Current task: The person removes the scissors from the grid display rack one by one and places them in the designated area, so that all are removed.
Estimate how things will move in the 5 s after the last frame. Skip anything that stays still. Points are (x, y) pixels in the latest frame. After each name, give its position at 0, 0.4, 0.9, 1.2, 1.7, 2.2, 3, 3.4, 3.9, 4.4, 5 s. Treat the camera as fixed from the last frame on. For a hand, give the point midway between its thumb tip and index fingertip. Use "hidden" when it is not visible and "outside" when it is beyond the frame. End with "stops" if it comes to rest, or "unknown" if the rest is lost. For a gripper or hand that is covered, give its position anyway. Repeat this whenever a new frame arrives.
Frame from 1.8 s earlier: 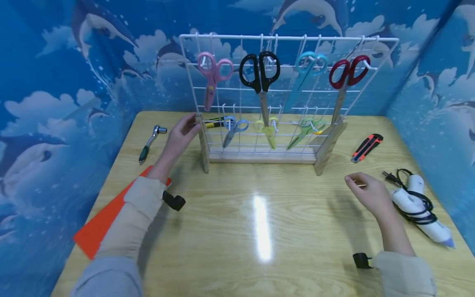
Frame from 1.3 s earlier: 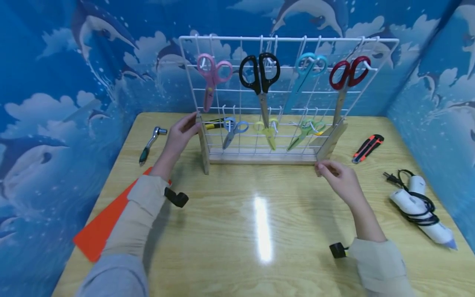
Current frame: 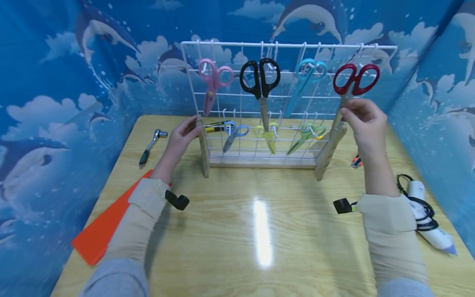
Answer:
red-handled scissors: (347, 98) (351, 117) (263, 186) (240, 208) (217, 220) (213, 220) stops
right hand: (344, 106) (344, 127) (263, 195) (239, 213) (218, 225) (213, 228) (217, 221) (265, 171) (304, 145) (300, 145) (308, 148)

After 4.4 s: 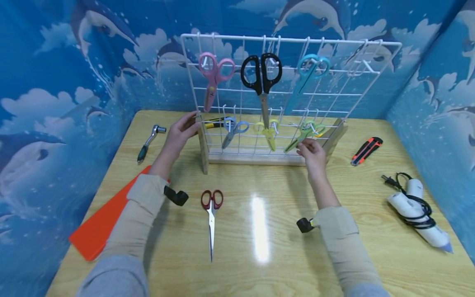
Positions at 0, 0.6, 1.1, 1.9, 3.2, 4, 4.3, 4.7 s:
light green scissors: (303, 136) (310, 139) (307, 151) (239, 213) (233, 216) stops
right hand: (300, 143) (308, 146) (306, 160) (240, 218) (236, 222) (222, 140) (221, 103) (212, 97)

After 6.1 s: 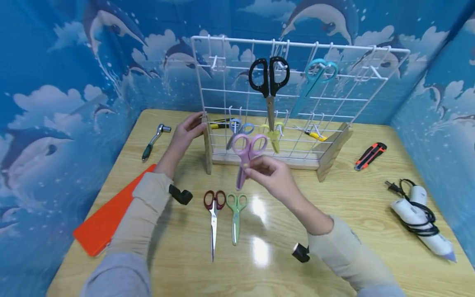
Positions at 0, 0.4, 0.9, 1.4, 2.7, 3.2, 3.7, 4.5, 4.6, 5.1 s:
pink scissors: (246, 161) (257, 198) (260, 212) (260, 215) stops
turquoise scissors with blade cover: (309, 87) (309, 87) (309, 87) (309, 87) (309, 87) (309, 87) (308, 87) (336, 96) (340, 104) (306, 169)
right hand: (246, 170) (258, 204) (262, 217) (262, 220) (297, 153) (313, 99) (306, 97) (330, 110) (334, 117) (309, 180)

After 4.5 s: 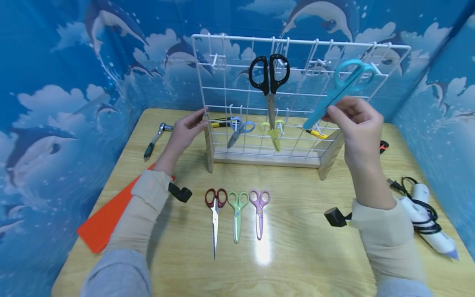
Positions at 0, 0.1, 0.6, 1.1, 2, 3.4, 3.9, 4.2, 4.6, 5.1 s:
turquoise scissors with blade cover: (335, 93) (340, 101) (307, 167) (288, 204) (279, 214) stops
black-handled scissors: (270, 93) (270, 93) (270, 93) (270, 93) (270, 93) (270, 93) (271, 94) (269, 94) (272, 93) (288, 119)
right hand: (331, 107) (334, 115) (310, 178) (289, 208) (284, 218) (280, 105) (272, 102) (271, 103) (272, 103) (288, 132)

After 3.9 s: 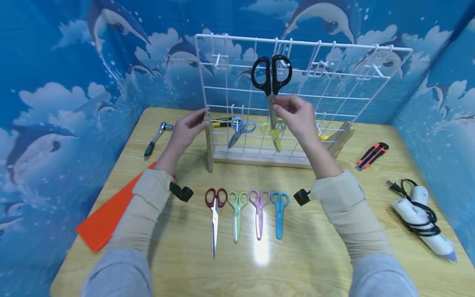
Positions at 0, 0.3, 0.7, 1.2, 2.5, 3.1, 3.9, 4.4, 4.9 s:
black-handled scissors: (272, 94) (271, 95) (274, 94) (290, 120) (308, 206) (304, 214) stops
right hand: (274, 103) (273, 103) (274, 103) (289, 132) (309, 213) (306, 223) (308, 219) (294, 167) (282, 141)

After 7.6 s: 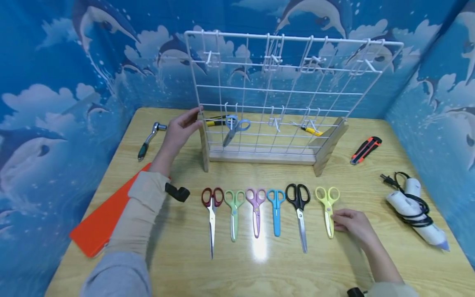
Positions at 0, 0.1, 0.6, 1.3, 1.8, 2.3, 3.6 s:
right hand: (332, 216) (331, 216) (327, 219) (307, 187) (248, 154) (233, 138) (238, 146)

